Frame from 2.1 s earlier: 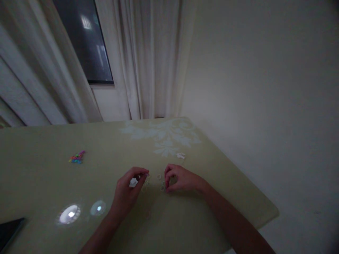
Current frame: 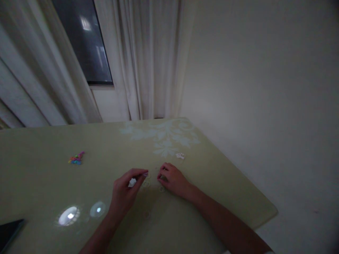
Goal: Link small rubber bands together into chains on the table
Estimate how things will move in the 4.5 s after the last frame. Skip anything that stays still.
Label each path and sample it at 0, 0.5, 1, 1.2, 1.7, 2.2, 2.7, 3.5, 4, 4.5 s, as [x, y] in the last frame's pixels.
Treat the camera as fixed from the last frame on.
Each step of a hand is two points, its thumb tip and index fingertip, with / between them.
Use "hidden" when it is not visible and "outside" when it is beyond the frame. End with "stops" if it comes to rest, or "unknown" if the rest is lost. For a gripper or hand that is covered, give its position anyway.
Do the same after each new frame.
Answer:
small pink rubber band: [145, 174] [137, 171] stops
small pink rubber band: [145, 174] [137, 171] [135, 172] hidden hidden hidden hidden hidden hidden hidden
small yellow rubber band: hidden hidden [162, 190] [162, 190] [161, 189] [161, 182] [158, 177] [151, 179] [156, 180] [153, 181]
small yellow rubber band: hidden hidden hidden hidden hidden hidden [169, 184] [168, 184] [158, 180] [153, 180]
left hand: [145, 174]/[147, 172] [137, 170]/[139, 167] [128, 169]/[133, 167] [131, 174]/[138, 170] [144, 182]/[147, 183] [146, 181]/[148, 185] [152, 181]/[156, 179] [150, 179]/[152, 178] [152, 183]/[157, 178] [151, 181]/[153, 179]
right hand: [159, 180]/[158, 179] [161, 175]/[157, 170] [162, 173]/[161, 170] [162, 174]/[159, 170] [160, 189]/[161, 185] [161, 183]/[161, 182] [157, 176]/[159, 177] [169, 185]/[168, 183] [158, 181]/[160, 179] [168, 175]/[168, 172]

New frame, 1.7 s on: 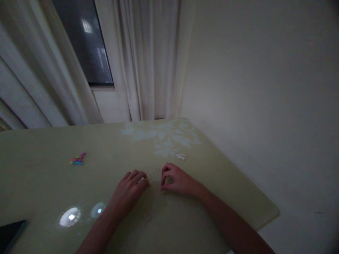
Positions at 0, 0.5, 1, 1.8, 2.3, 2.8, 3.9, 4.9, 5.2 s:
small yellow rubber band: [162, 189] [162, 182] [159, 177] [152, 179] [156, 181] [153, 181] [151, 179] [146, 177] [144, 176]
small yellow rubber band: hidden hidden [170, 184] [168, 184] [158, 180] [154, 181] [152, 179] [147, 177] [145, 175]
left hand: [144, 182]/[148, 183] [146, 181]/[149, 185] [153, 181]/[157, 180] [150, 180]/[152, 178] [153, 184]/[158, 179] [151, 181]/[154, 179] [150, 181]/[152, 177] [146, 177]/[147, 174] [143, 175]/[145, 173]
right hand: [161, 190]/[162, 185] [162, 184]/[162, 183] [158, 176]/[160, 177] [169, 185]/[168, 183] [159, 181]/[161, 180] [169, 176]/[169, 173] [164, 179]/[165, 177] [169, 176]/[170, 175] [175, 196]/[172, 194]

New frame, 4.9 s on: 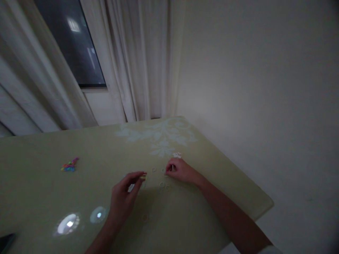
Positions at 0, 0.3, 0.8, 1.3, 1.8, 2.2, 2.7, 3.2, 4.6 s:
small yellow rubber band: [143, 178] [141, 177] [154, 186] [142, 175] [126, 174] hidden hidden hidden hidden
left hand: [142, 178]/[143, 175] [140, 177]/[141, 174] [150, 186]/[155, 182] [142, 176]/[141, 174] [124, 174]/[128, 174] [127, 186]/[133, 189] [127, 187]/[134, 189] [126, 186]/[139, 182] [134, 185]/[136, 189]
right hand: [166, 175]/[167, 174] [173, 195]/[170, 193] [155, 187]/[158, 186] [152, 178]/[153, 179] [149, 184]/[145, 180] [150, 184]/[150, 182] [151, 183]/[152, 183] [150, 182]/[151, 182] [146, 199]/[147, 195]

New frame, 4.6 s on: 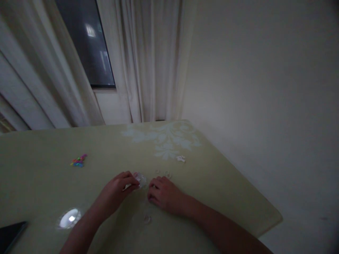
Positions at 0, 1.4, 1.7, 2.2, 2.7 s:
small white rubber band: [140, 186] [154, 188] [153, 185] [154, 183] [140, 174]
small white rubber band: [167, 174] [166, 173] [157, 183] [155, 183] [140, 174]
left hand: [137, 185]/[139, 189] [151, 185]/[153, 188] [152, 184]/[154, 185] [153, 184]/[156, 181] [142, 174]/[141, 173]
right hand: [147, 201]/[148, 197] [168, 176]/[167, 177] [158, 185]/[159, 185] [155, 182]/[157, 186] [161, 172]/[159, 171]

